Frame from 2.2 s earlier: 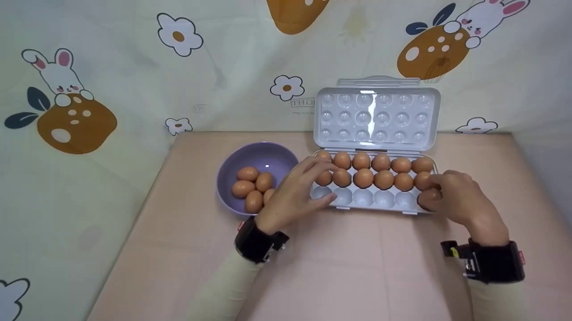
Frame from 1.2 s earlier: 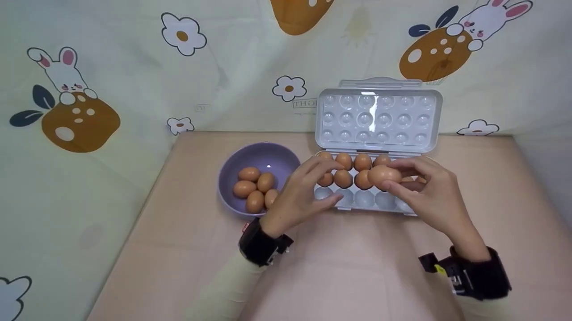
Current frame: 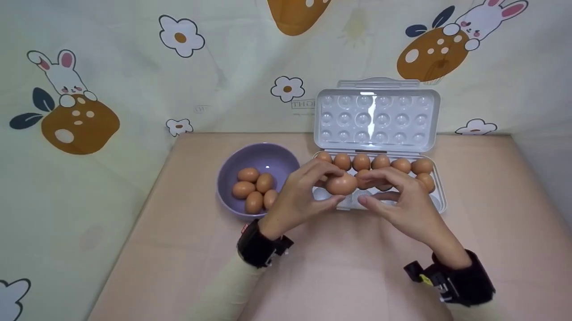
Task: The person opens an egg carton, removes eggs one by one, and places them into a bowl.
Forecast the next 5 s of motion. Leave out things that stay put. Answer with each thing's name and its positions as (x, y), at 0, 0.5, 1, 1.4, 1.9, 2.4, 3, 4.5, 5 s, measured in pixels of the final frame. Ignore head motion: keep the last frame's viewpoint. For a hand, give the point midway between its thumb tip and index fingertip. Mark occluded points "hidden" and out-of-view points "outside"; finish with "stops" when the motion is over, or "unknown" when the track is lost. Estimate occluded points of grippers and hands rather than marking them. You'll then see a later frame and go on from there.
brown egg: (341, 184) (312, 168) (287, 164) (281, 174) (278, 182) (279, 185) stops
left hand: (339, 187) (310, 171) (286, 170) (280, 177) (279, 182) (280, 185) (286, 183) (300, 178) (299, 178)
right hand: (357, 190) (373, 179) (376, 176) (376, 177) (376, 177) (376, 177) (376, 177) (344, 171) (320, 179)

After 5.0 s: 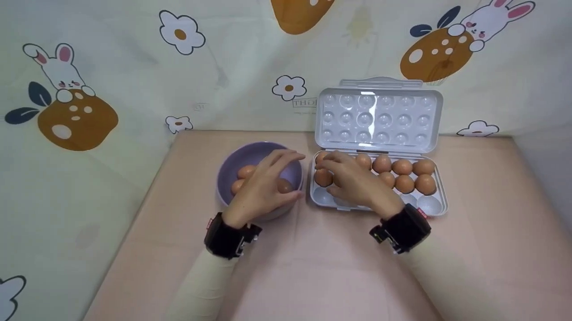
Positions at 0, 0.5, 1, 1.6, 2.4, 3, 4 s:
brown egg: (323, 177) (319, 178) (320, 177) (330, 172) (340, 169) (329, 177) (286, 173)
left hand: (300, 178) (299, 177) (299, 177) (299, 176) (307, 175) (318, 180) (287, 176)
right hand: (321, 179) (314, 185) (316, 180) (325, 173) (340, 172) (331, 179) (338, 173)

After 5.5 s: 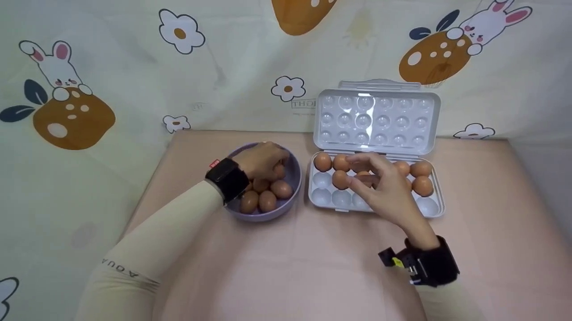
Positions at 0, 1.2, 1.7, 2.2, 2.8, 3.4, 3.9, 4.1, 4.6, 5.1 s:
brown egg: (341, 179) (341, 179) (341, 179) (341, 179) (341, 179) (341, 179) (338, 180) (337, 180) (337, 179) (350, 170)
right hand: (343, 172) (349, 171) (352, 171) (354, 170) (353, 172) (340, 177) (333, 187) (335, 191) (332, 184) (343, 174)

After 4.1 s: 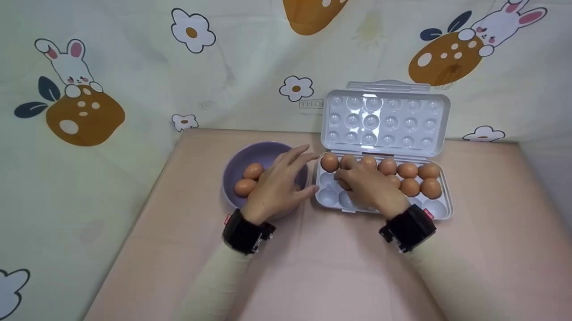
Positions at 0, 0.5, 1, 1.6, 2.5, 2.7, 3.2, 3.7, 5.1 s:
brown egg: (345, 181) (345, 180) (359, 170) (366, 168) (347, 179) (343, 182) (323, 169) (282, 152) (268, 164)
left hand: (314, 174) (314, 173) (315, 172) (317, 171) (337, 183) (339, 184) (322, 173) (282, 157) (271, 171)
right hand: (342, 192) (339, 184) (351, 174) (362, 170) (345, 180) (342, 182) (350, 176) (359, 172) (361, 171)

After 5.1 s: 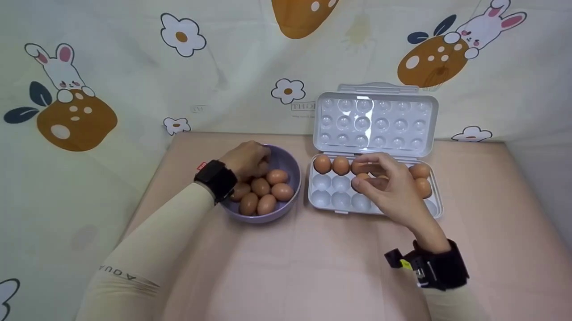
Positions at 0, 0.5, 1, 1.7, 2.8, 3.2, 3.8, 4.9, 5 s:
left hand: (264, 174) (267, 165) (280, 159) (306, 169) (314, 172) (315, 173) (314, 173) (317, 173) (319, 175)
right hand: (351, 174) (356, 170) (362, 169) (365, 170) (355, 179) (351, 186) (354, 189) (356, 177) (353, 176)

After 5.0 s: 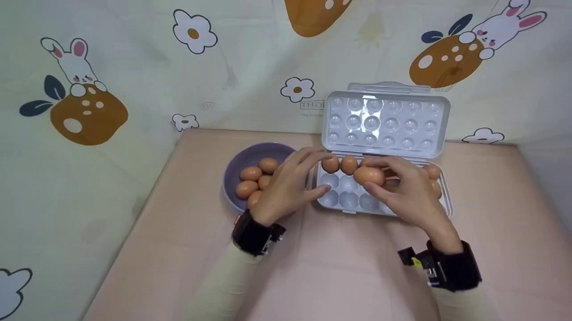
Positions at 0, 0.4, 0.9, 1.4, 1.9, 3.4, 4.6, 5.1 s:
brown egg: (369, 176) (358, 177) (346, 184) (329, 177) (291, 151) (283, 162) hidden hidden
left hand: (328, 174) (334, 177) (344, 189) (330, 180) (293, 157) (285, 165) (298, 153) (311, 162)
right hand: (363, 176) (355, 178) (346, 185) (348, 182) (363, 174) (366, 175) (378, 173) (379, 173)

